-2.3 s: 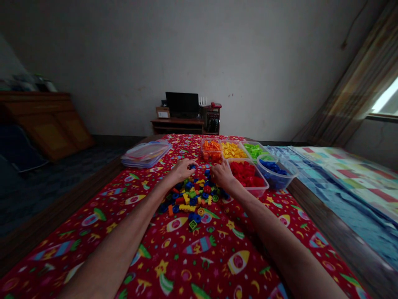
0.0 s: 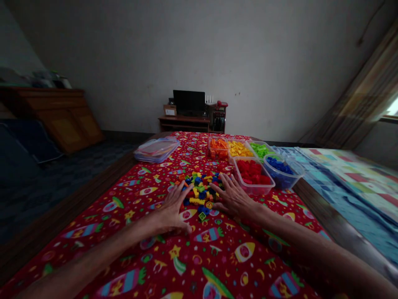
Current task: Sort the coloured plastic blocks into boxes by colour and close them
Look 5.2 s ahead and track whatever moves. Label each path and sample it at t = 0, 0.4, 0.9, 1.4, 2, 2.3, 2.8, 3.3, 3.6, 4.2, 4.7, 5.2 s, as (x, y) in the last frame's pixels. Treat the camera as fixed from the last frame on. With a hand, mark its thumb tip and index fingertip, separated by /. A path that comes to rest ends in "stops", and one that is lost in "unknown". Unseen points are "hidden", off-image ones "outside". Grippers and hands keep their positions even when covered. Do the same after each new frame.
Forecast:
pile of mixed coloured blocks: (200, 191) (205, 182) stops
handful of yellow blocks: hidden hidden (203, 176) (206, 172) (209, 172) (209, 173) (208, 171) (239, 142) hidden hidden hidden hidden
handful of yellow blocks: hidden hidden hidden hidden hidden hidden hidden hidden hidden hidden (200, 184) (207, 174)
left hand: (190, 234)/(191, 187) (213, 200)/(207, 173) (198, 177)/(199, 176) (200, 173)/(197, 172) (202, 185)/(198, 186) (200, 184)/(197, 188) (199, 167)/(197, 173) (186, 171)/(187, 173) (189, 181)/(191, 180) (187, 180)/(187, 181) (183, 188)/(186, 187) (198, 192)/(201, 192)
right hand: (214, 206)/(210, 185) (210, 189)/(209, 173) (206, 179)/(205, 179) (210, 176)/(206, 177) (208, 175)/(207, 176) (210, 174)/(205, 174) (206, 175)/(205, 174) (237, 141)/(237, 140) (234, 136)/(231, 137) (207, 176)/(205, 180) (203, 188)/(201, 189) (211, 179)/(208, 177)

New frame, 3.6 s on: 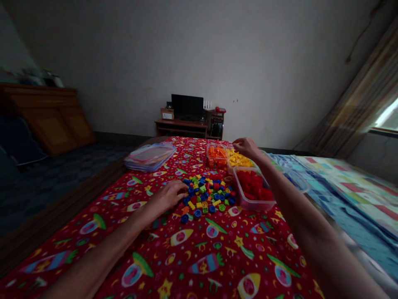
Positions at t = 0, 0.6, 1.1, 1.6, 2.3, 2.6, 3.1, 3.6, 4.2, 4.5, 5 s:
handful of yellow blocks: hidden hidden (198, 198) (206, 187) (194, 191) (200, 187) (195, 195) (238, 150) hidden hidden hidden
left hand: (186, 193)/(188, 192) (183, 193)/(184, 194) (179, 202)/(181, 201) (196, 208)/(199, 207) (195, 190)/(194, 190) (199, 191)/(195, 191) (196, 183)/(193, 188) (170, 180)/(172, 176) (183, 179)/(184, 174) (195, 176)/(197, 172) (195, 184)/(201, 179)
right hand: (235, 146)/(232, 146) (206, 190)/(203, 193) (201, 203)/(199, 203) (210, 193)/(207, 191) (202, 202)/(198, 199) (201, 191)/(199, 186) (195, 196)/(195, 199) (236, 149)/(236, 153) (216, 168)/(218, 172) (209, 184)/(205, 185) (211, 187)/(211, 188)

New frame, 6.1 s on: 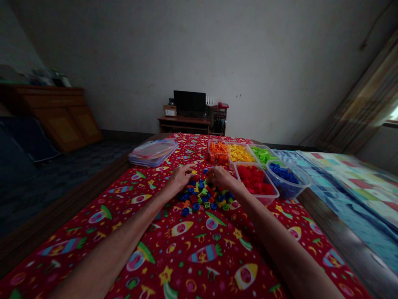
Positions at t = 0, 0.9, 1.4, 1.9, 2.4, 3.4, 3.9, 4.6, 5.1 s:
handful of yellow blocks: (195, 172) (204, 169) (238, 142) hidden hidden hidden hidden hidden hidden
handful of yellow blocks: hidden hidden hidden hidden hidden (195, 181) (196, 174) (211, 175) (204, 174)
left hand: (194, 174)/(197, 166) (204, 170)/(203, 163) (188, 166)/(192, 164) (191, 172)/(194, 170) (199, 178)/(203, 174) (197, 183)/(199, 181) (197, 178)/(199, 167) (197, 185)/(205, 178) (204, 175)/(203, 167)
right hand: (211, 180)/(208, 181) (204, 179)/(199, 174) (236, 143)/(236, 142) (227, 155)/(225, 156) (215, 184)/(204, 177) (217, 183)/(211, 181) (205, 192)/(208, 192) (211, 179)/(211, 175) (206, 176)/(202, 173)

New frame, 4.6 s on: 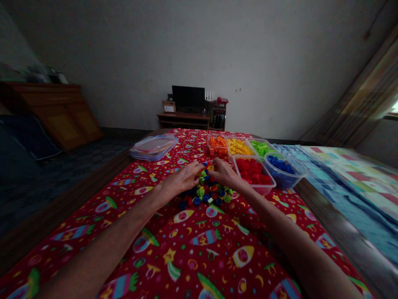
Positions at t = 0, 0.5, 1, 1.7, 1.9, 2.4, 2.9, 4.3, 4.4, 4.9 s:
handful of green blocks: hidden hidden hidden hidden hidden (202, 172) (202, 168) (235, 146) (245, 141) (268, 138)
left hand: (197, 177)/(204, 171) (203, 166)/(202, 160) (199, 157)/(202, 163) (189, 168)/(192, 168) (195, 172)/(197, 172) (198, 176)/(198, 179) (199, 164)/(198, 172) (188, 160)/(190, 168) (186, 161)/(188, 168) (184, 165)/(186, 169)
right hand: (210, 171)/(210, 167) (205, 168)/(201, 165) (203, 167)/(205, 170) (224, 141)/(224, 139) (208, 166)/(205, 170) (206, 174)/(204, 174) (201, 172)/(197, 167) (233, 150)/(230, 147) (245, 145)/(242, 142) (265, 137)/(263, 138)

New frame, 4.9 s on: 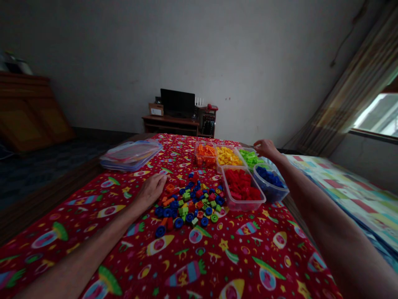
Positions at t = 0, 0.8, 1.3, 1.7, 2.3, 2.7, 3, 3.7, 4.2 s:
handful of green blocks: hidden (184, 195) (195, 187) (193, 184) (194, 183) (190, 186) (198, 181) (254, 149) hidden
left hand: (167, 177)/(170, 181) (179, 201)/(178, 201) (181, 194)/(180, 195) (182, 184)/(180, 189) (185, 197)/(189, 194) (190, 188)/(186, 189) (189, 180)/(188, 185) (173, 185)/(175, 187) (168, 193)/(171, 193)
right hand: (255, 148)/(253, 148) (184, 200)/(180, 200) (195, 191)/(191, 189) (191, 189)/(188, 184) (195, 185)/(191, 184) (189, 192)/(187, 189) (197, 185)/(194, 185) (252, 149)/(251, 148) (228, 150)/(223, 152)

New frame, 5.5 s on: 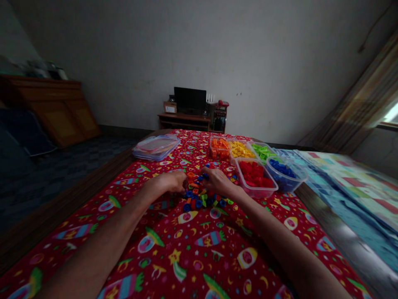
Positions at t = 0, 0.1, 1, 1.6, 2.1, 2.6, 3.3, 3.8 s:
pile of mixed coloured blocks: (202, 194) (202, 194) (202, 194) (202, 194) (202, 194) (202, 194) (216, 181) (216, 186)
handful of blue blocks: (203, 177) (202, 178) (203, 177) (201, 176) (204, 178) (250, 147) hidden hidden
right hand: (204, 182)/(200, 175) (203, 183)/(198, 176) (205, 178)/(203, 178) (204, 182)/(198, 175) (199, 185)/(200, 183) (249, 150)/(246, 152) (263, 143)/(258, 144) (222, 163)/(219, 167)

